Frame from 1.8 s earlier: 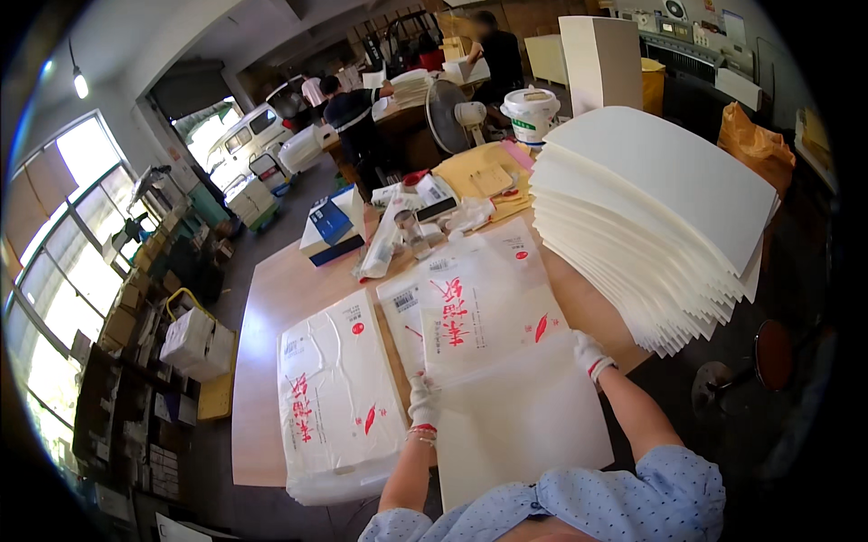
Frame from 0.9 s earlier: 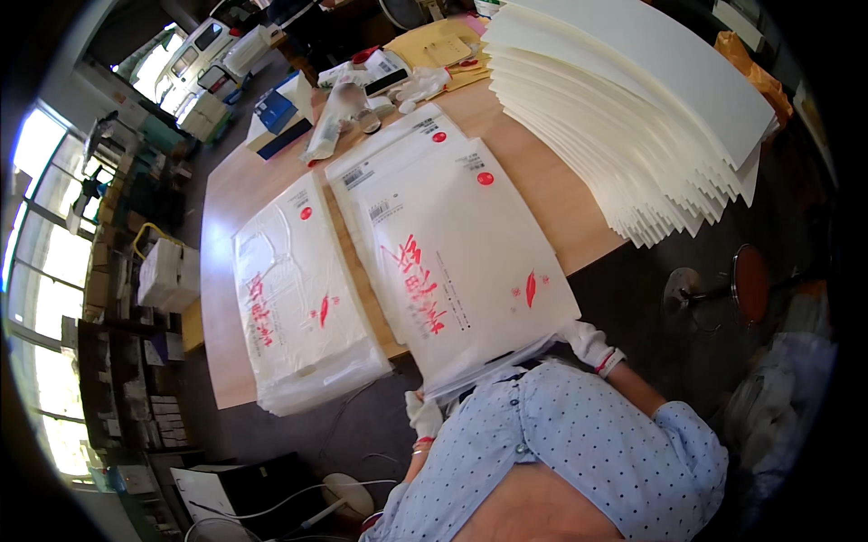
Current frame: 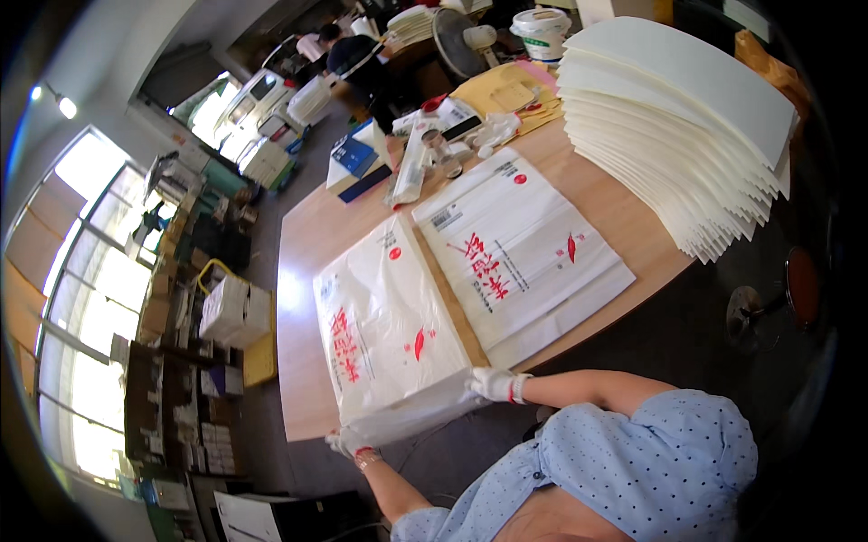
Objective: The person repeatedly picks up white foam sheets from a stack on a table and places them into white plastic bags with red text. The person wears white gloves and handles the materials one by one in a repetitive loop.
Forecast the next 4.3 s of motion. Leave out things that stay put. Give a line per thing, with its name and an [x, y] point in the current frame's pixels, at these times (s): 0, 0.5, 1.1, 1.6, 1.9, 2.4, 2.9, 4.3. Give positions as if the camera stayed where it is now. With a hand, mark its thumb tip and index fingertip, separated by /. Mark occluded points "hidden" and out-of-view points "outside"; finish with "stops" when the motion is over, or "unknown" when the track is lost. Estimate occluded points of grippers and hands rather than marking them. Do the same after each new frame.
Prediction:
white plastic bag with red text: [518, 251] [516, 252] [505, 237] [539, 235] [589, 236] [589, 236] [589, 236] [506, 210]
white foam sheet: [685, 75] [685, 75] [685, 75] [685, 75] [704, 71] [718, 120] [711, 193] [539, 304]
left hand: [341, 424]/[335, 423] [555, 308]/[548, 308] [482, 252]/[487, 247] [505, 228]/[491, 203] [523, 229]/[506, 194] [685, 139]/[703, 153] [674, 312]/[686, 256] [479, 290]/[482, 282]
right hand: [466, 391]/[470, 393] [609, 354]/[606, 356] [572, 275]/[575, 263] [588, 281]/[584, 269] [761, 170]/[774, 116] [759, 191]/[757, 161] [737, 279]/[729, 256] [613, 250]/[610, 225]

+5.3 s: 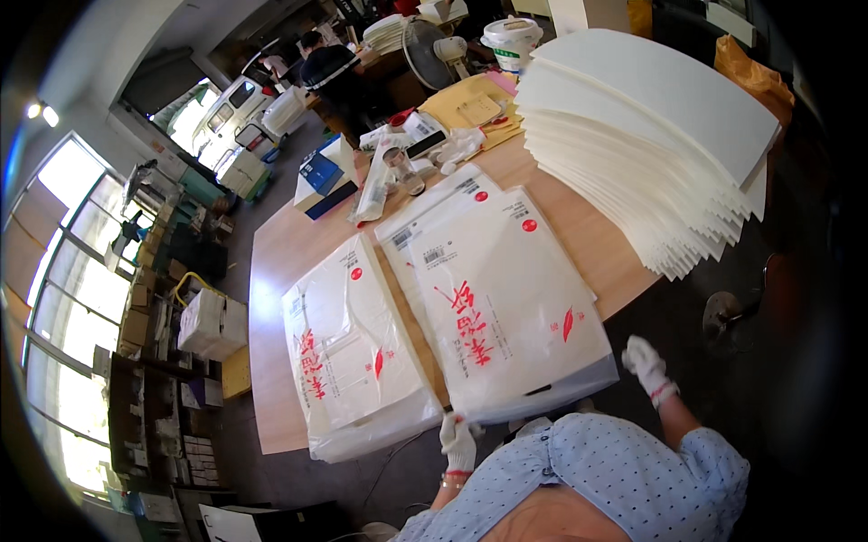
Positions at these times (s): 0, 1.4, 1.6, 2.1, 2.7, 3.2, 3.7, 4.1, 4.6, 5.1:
white plastic bag with red text: [505, 305] [349, 340] stops
white plastic bag with red text: [427, 217] [485, 267] [485, 264] [476, 254] [498, 270] [498, 270] [498, 270] [498, 270] [451, 249] [492, 235]
white foam sheet: [665, 95] [665, 95] [665, 95] [665, 95] [737, 89] [765, 114] [745, 277] [696, 261] [544, 311] [519, 316]
left hand: [462, 419]/[465, 420] [512, 322]/[509, 326] [503, 313]/[500, 318] [466, 260]/[466, 261] [482, 247]/[469, 221] [668, 198]/[677, 192] [599, 326]/[615, 271] [473, 252]/[446, 228] [521, 233]/[526, 215] [500, 313]/[502, 295]
right hand: [622, 358]/[621, 345] [561, 372]/[559, 373] [526, 337]/[520, 342] [488, 304]/[478, 291] [724, 192]/[734, 139] [734, 148]/[725, 136] [727, 294]/[728, 272] [661, 338]/[668, 326] [585, 331]/[586, 325] [575, 266]/[581, 255]

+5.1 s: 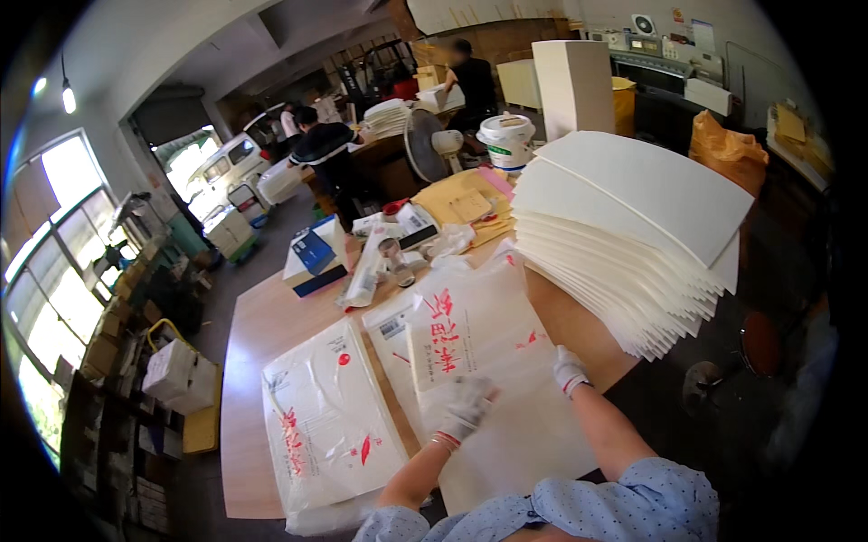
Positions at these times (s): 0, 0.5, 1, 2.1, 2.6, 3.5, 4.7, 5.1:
white plastic bag with red text: [475, 332] [478, 369] [508, 414] [326, 435] [330, 428] stops
white foam sheet: [502, 406] [494, 427] [502, 417] [326, 429] hidden hidden hidden hidden
white plastic bag with red text: [388, 336] [388, 336] [388, 336] [388, 336] [461, 369] [468, 351] [494, 340] [494, 340]
white foam sheet: [644, 183] [644, 183] [644, 183] [644, 183] [644, 183] [644, 183] [713, 360] [665, 346]
left hand: [480, 404]/[483, 388] [428, 461]/[422, 453] [471, 523]/[469, 523] [276, 517]/[271, 515] [499, 415]/[493, 415] [458, 339]/[461, 333] [579, 363]/[592, 328] [585, 445]/[595, 400]
right hand: [551, 357]/[556, 346] [576, 402]/[567, 369] [607, 451]/[610, 451] [406, 495]/[407, 496] [546, 465]/[545, 465] [466, 390]/[463, 377] [752, 316]/[739, 310] [630, 397]/[637, 382]

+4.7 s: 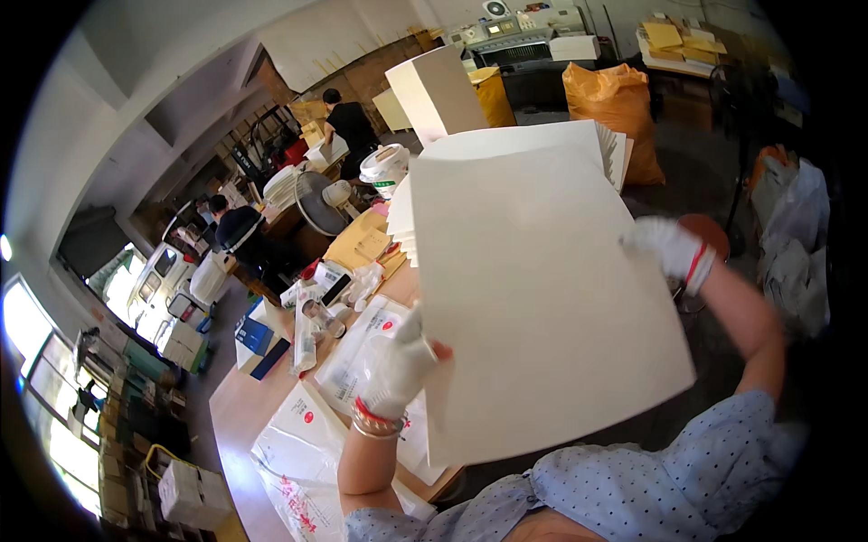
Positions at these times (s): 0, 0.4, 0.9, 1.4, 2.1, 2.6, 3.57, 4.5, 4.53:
white plastic bag with red text: [366, 352] [366, 352] [368, 374] [382, 361] [415, 386] [450, 394] [320, 484] [317, 473] [317, 473]
white foam sheet: [542, 298] [522, 297] [455, 398] [438, 413] [457, 418] [450, 392] [318, 479] hidden hidden
white plastic bag with red text: hidden hidden hidden [345, 347] [345, 347] [345, 347] [345, 347] [398, 366] [393, 370]
left hand: [447, 346]/[453, 313] [526, 411]/[511, 369] [392, 343]/[394, 333] [438, 409]/[431, 393] [432, 490]/[426, 488] [473, 508]/[468, 506] outside [424, 403]/[427, 407] [407, 402]/[413, 404]
right hand: [639, 229]/[622, 230] [551, 353]/[554, 337] [508, 394]/[510, 387] [472, 340]/[473, 332] [532, 366]/[532, 364] [566, 388]/[575, 384] [408, 509]/[408, 507] [450, 406]/[446, 403] [451, 402]/[446, 396]

